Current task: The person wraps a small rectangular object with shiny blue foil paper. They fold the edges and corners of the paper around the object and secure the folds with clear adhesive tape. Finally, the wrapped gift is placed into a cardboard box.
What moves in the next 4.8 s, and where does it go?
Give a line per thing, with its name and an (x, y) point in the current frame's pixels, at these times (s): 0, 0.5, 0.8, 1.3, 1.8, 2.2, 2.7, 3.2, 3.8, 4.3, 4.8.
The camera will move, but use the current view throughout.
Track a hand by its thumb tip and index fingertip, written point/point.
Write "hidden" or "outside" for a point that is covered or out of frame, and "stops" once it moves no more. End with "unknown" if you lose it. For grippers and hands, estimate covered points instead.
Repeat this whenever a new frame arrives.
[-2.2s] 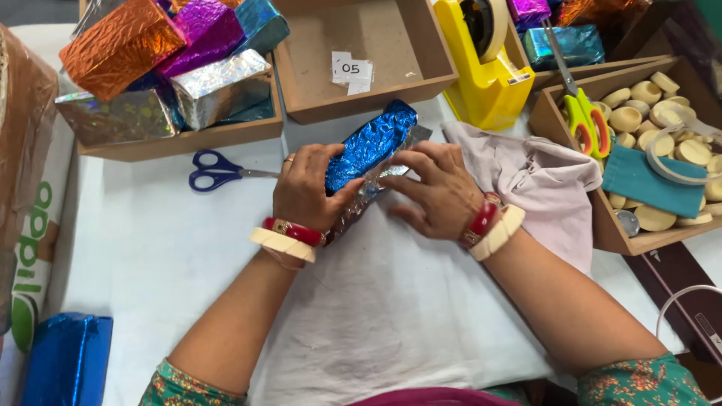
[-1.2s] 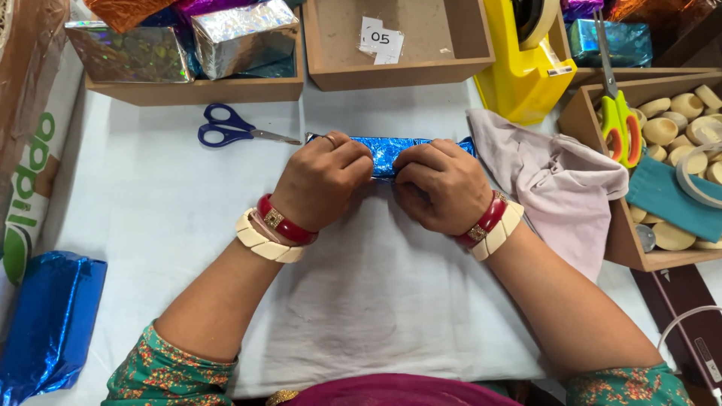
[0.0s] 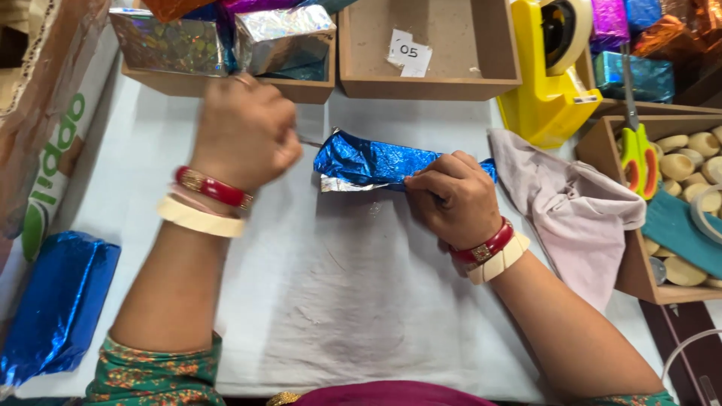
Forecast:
block wrapped in blue foil: (400, 166) (398, 164) (397, 167) (400, 170) (405, 162) (406, 162) (403, 161) (410, 170) stops
left hand: (290, 139)/(285, 134) (294, 140)/(297, 136) (406, 205)/(405, 149) (400, 187)/(398, 144) (397, 181)/(390, 140) (397, 182)/(390, 141) (393, 182)/(387, 142) (399, 193)/(395, 148) (404, 200)/(401, 157) (396, 198)/(400, 158) (407, 196)/(394, 157)
right hand: (416, 187)/(410, 184) (418, 186)/(408, 183) (415, 189)/(407, 183) (422, 197)/(421, 164) (432, 204)/(440, 176) (439, 185)/(447, 179) (440, 178)/(459, 159) (439, 194)/(434, 146) (436, 198)/(432, 153) (447, 192)/(443, 143) (622, 57)/(620, 64)

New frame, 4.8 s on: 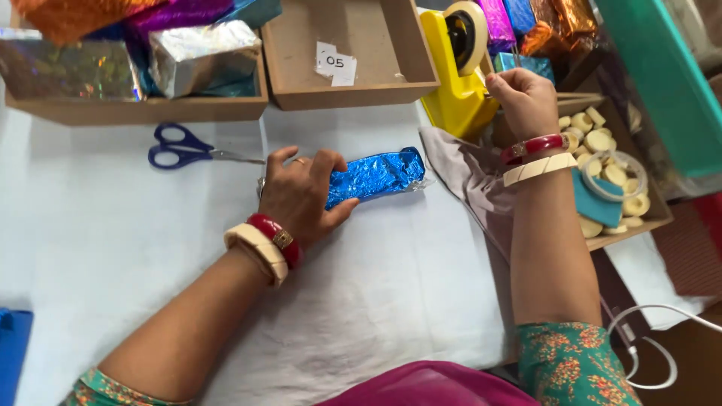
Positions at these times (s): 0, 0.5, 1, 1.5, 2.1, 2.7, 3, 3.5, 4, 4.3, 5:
block wrapped in blue foil: (355, 180) (343, 184) (344, 184) (343, 186) (335, 174) (336, 172) (334, 171) (333, 172) (333, 169) (333, 170) (355, 153)
piece of clear adhesive tape: (487, 65) (485, 78) (480, 109) (416, 149) (351, 186) (353, 186) (348, 179) hidden hidden hidden hidden
left hand: (353, 202)/(337, 166) (346, 206)/(331, 175) (344, 207)/(329, 176) (346, 206)/(327, 175) (341, 195)/(315, 166) (341, 191)/(313, 165) (340, 188)/(311, 163) (341, 193)/(311, 165) (345, 190)/(312, 162) (344, 197)/(312, 156) (349, 190)/(320, 153)
right hand: (492, 77)/(492, 83) (511, 88)/(505, 91) (482, 108)/(488, 119) (430, 145)/(428, 146) (366, 188)/(354, 182) (371, 187)/(364, 185) (357, 187)/(352, 183) (349, 186)/(354, 160) (352, 186)/(345, 171) (342, 195)/(332, 163) (379, 174)/(364, 165)

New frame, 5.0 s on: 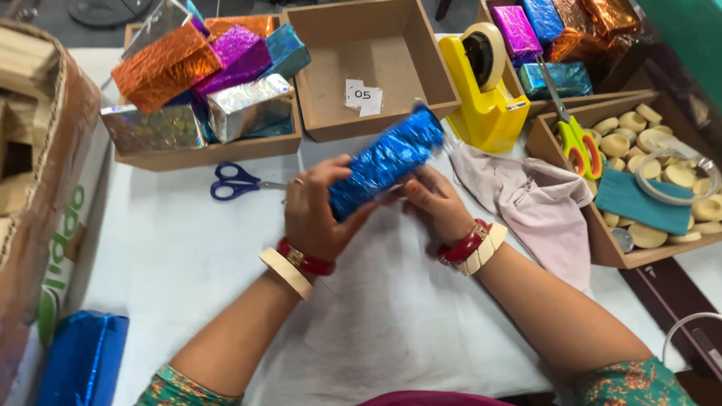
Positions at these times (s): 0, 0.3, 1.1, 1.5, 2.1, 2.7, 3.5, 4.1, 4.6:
block wrapped in blue foil: (381, 164) (393, 181) (367, 248) (372, 246) (387, 252) (388, 221) (331, 185) (350, 191) (345, 191)
left hand: (376, 202)/(342, 171) (342, 196)/(331, 164) (328, 207)/(337, 188) (316, 210)/(317, 204) (366, 247)/(374, 198) (385, 250)/(370, 183) (344, 193)/(336, 167) (365, 189)/(364, 164) (358, 191)/(361, 189)
right hand: (409, 180)/(396, 173) (394, 195)/(394, 158) (381, 263)/(372, 262) (386, 250)/(382, 237) (383, 259)/(383, 239) (386, 242)/(401, 194) (388, 198)/(391, 179) (391, 188)/(392, 176) (388, 197)/(386, 176)

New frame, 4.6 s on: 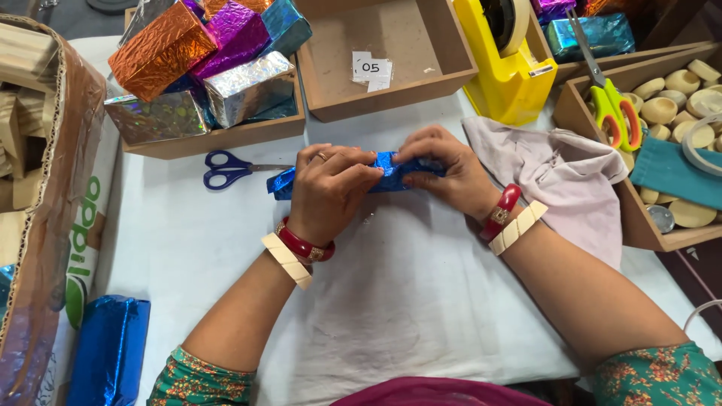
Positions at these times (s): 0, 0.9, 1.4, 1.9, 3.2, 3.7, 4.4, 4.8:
block wrapped in blue foil: (361, 175) (363, 173) (360, 172) (360, 175) (395, 188) (393, 187) (399, 182) (415, 188)
left hand: (374, 175)/(376, 173) (374, 184)/(379, 183) (372, 187)/(379, 182) (387, 180)/(372, 143) (382, 199)/(357, 177) (381, 202)/(362, 179) (387, 206)/(373, 191) (402, 214)/(393, 201)
right hand: (407, 181)/(404, 159) (420, 185)/(411, 170) (411, 174)/(412, 151) (405, 169)/(410, 160) (440, 179)/(437, 145) (471, 122)/(462, 124) (490, 132)/(490, 125) (464, 161)/(465, 151)

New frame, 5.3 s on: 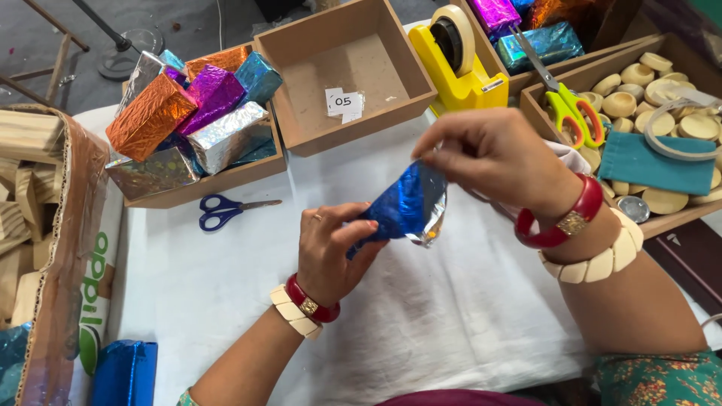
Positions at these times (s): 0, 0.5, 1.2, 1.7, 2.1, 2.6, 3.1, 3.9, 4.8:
block wrapped in blue foil: (395, 210) (368, 204) (374, 204) (375, 205) (363, 212) (354, 224) (354, 221) (357, 224) (362, 215)
left hand: (384, 238)/(366, 222) (368, 225)/(335, 195) (370, 220)/(351, 211) (375, 231)/(372, 215) (358, 217)/(346, 181) (350, 212)/(343, 196) (358, 210)/(345, 203) (356, 210)/(351, 204) (391, 228)/(356, 197)
right hand: (430, 159)/(419, 155) (375, 204)/(359, 171) (376, 195)/(374, 186) (379, 198)/(376, 193) (415, 157)/(408, 162) (384, 204)/(366, 182) (370, 209)/(368, 187) (381, 214)/(358, 189) (369, 219)/(372, 203)

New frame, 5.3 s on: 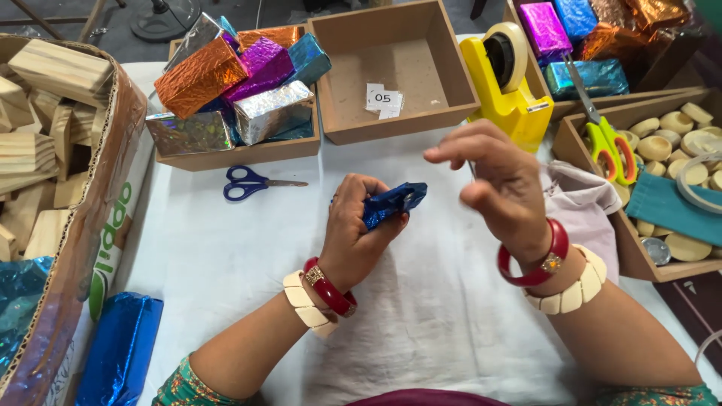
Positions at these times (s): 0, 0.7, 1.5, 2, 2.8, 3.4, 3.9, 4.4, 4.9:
block wrapped in blue foil: (386, 206) (391, 214) (381, 225) (381, 221) (381, 222) (383, 223) (386, 224) (387, 227) (375, 224)
left hand: (404, 215)/(385, 200) (406, 220)/(388, 194) (364, 231)/(378, 192) (378, 213)/(386, 196) (384, 207)/(380, 201) (389, 208)/(377, 203) (385, 222)/(386, 195) (389, 221)/(393, 206) (385, 224)/(382, 225)
right hand: (456, 191)/(433, 163) (407, 216)/(406, 207) (409, 228)/(395, 226) (405, 203)/(411, 180) (407, 208)/(402, 190) (400, 211)/(404, 198) (406, 211)/(410, 201) (403, 216)/(410, 207) (397, 229)/(396, 226)

